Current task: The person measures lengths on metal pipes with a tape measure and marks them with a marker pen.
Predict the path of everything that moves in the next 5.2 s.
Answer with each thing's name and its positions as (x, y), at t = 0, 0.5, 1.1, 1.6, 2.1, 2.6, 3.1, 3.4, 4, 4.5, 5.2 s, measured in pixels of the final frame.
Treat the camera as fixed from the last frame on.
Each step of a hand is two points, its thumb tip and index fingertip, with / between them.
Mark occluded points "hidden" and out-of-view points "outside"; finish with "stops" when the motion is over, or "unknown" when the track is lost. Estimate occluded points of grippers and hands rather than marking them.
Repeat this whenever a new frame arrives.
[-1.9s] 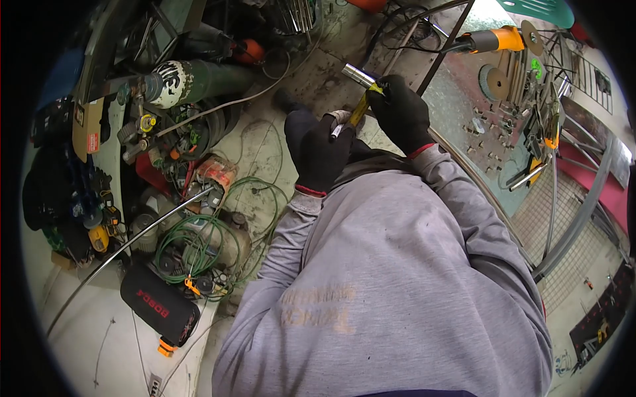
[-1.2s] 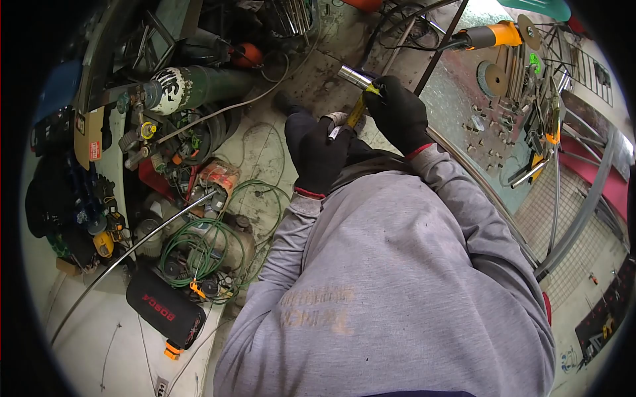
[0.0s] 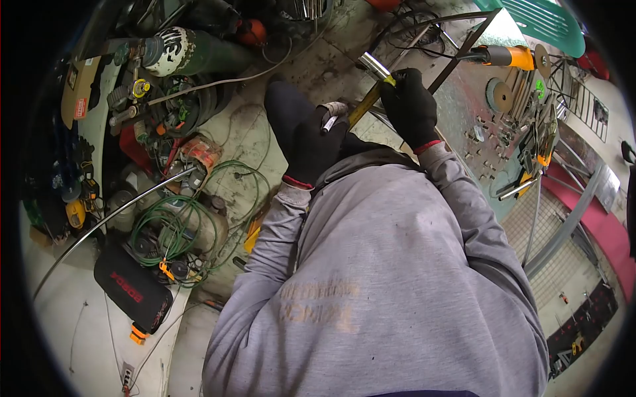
yellow tape measure: (365, 103) (364, 104) (363, 106) (358, 113) (388, 81) stops
white marker pen with red label: (330, 123) (331, 126) (331, 127) (327, 102) (360, 87) (365, 87) (357, 92) (354, 93) stops
left hand: (345, 121)/(344, 109) (343, 122)/(344, 109) (343, 124)/(341, 111) (345, 104)/(347, 88) (380, 91)/(380, 84) (383, 88)/(383, 76) (376, 89)/(378, 80) (372, 90)/(374, 82) (373, 91)/(375, 81) (374, 91)/(374, 82) (370, 86)/(370, 77)

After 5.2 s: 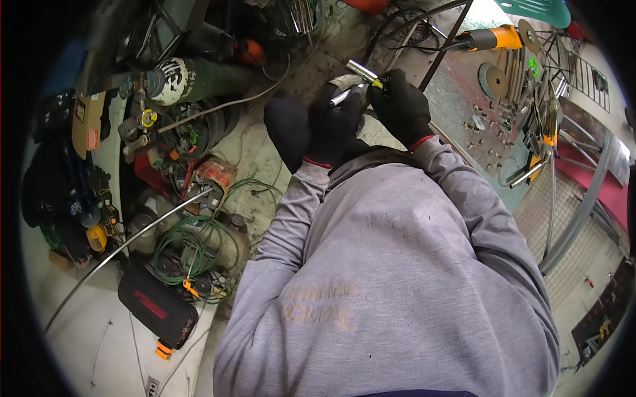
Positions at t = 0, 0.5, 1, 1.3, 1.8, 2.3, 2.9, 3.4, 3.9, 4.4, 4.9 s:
yellow tape measure: (378, 85) (343, 130) (344, 129) (345, 127) (345, 126) (345, 125) (345, 125) (344, 124) (363, 88) (345, 96) (367, 91)
white marker pen with red label: (342, 96) (355, 41) (366, 43) (369, 43) (370, 41) (369, 42) (372, 43) (306, 23) (329, 103) (315, 113) (334, 113)
left hand: (358, 91)/(357, 83) (367, 50)/(365, 46) (376, 53)/(372, 55) (380, 52)/(375, 53) (380, 56)/(373, 56) (373, 56)/(377, 54) (369, 57)/(378, 53) (328, 37)/(330, 34) (353, 105)/(352, 103) (327, 112)/(327, 109) (355, 122)/(352, 116)
right hand: (371, 89)/(385, 82) (375, 89)/(385, 86) (372, 92)/(382, 82) (373, 90)/(382, 83) (373, 91)/(382, 83) (374, 91)/(382, 83) (373, 91)/(383, 83) (373, 91)/(382, 83) (371, 90)/(383, 76) (394, 104)/(400, 86) (386, 90)/(409, 55)

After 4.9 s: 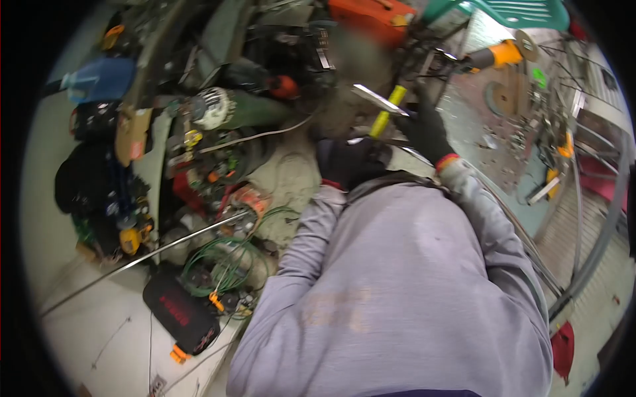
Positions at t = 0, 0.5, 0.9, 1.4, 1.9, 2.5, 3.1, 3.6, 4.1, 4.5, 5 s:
left hand: (373, 148)/(371, 143) (377, 151)/(373, 139) (373, 144)/(366, 138) (375, 145)/(372, 140) (371, 142)/(368, 134) (371, 142)/(370, 135) (366, 140)/(366, 133) stops
right hand: (398, 118)/(415, 83) (393, 116)/(401, 87) (395, 117)/(402, 95) (389, 118)/(393, 106) (385, 119)/(397, 107) (386, 119)/(392, 109) (385, 117)/(394, 108) stops

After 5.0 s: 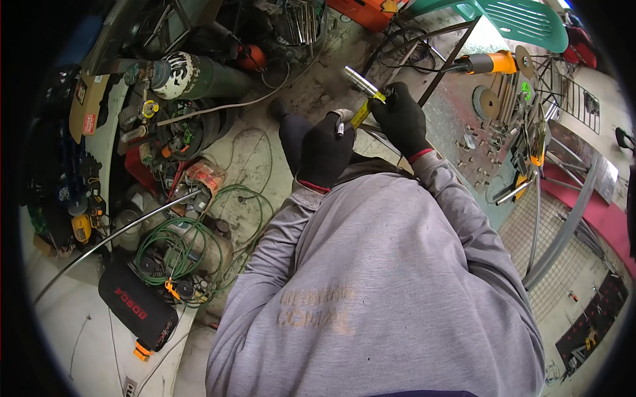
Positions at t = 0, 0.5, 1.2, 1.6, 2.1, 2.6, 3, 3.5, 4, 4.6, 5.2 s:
yellow tape measure: (362, 114) (363, 114) (364, 113) (364, 115) (346, 137) (351, 132) (351, 131) (359, 119) stops
white marker pen with red label: (341, 128) (345, 130) (349, 133) (344, 133) (317, 115) (337, 102) (324, 107) (337, 127) stops
left hand: (350, 126)/(349, 115) (355, 129)/(352, 114) (359, 132)/(353, 116) (354, 131)/(352, 118) (336, 113)/(334, 98) (348, 106)/(352, 92) (343, 107)/(343, 95) (347, 130)/(346, 116) stops

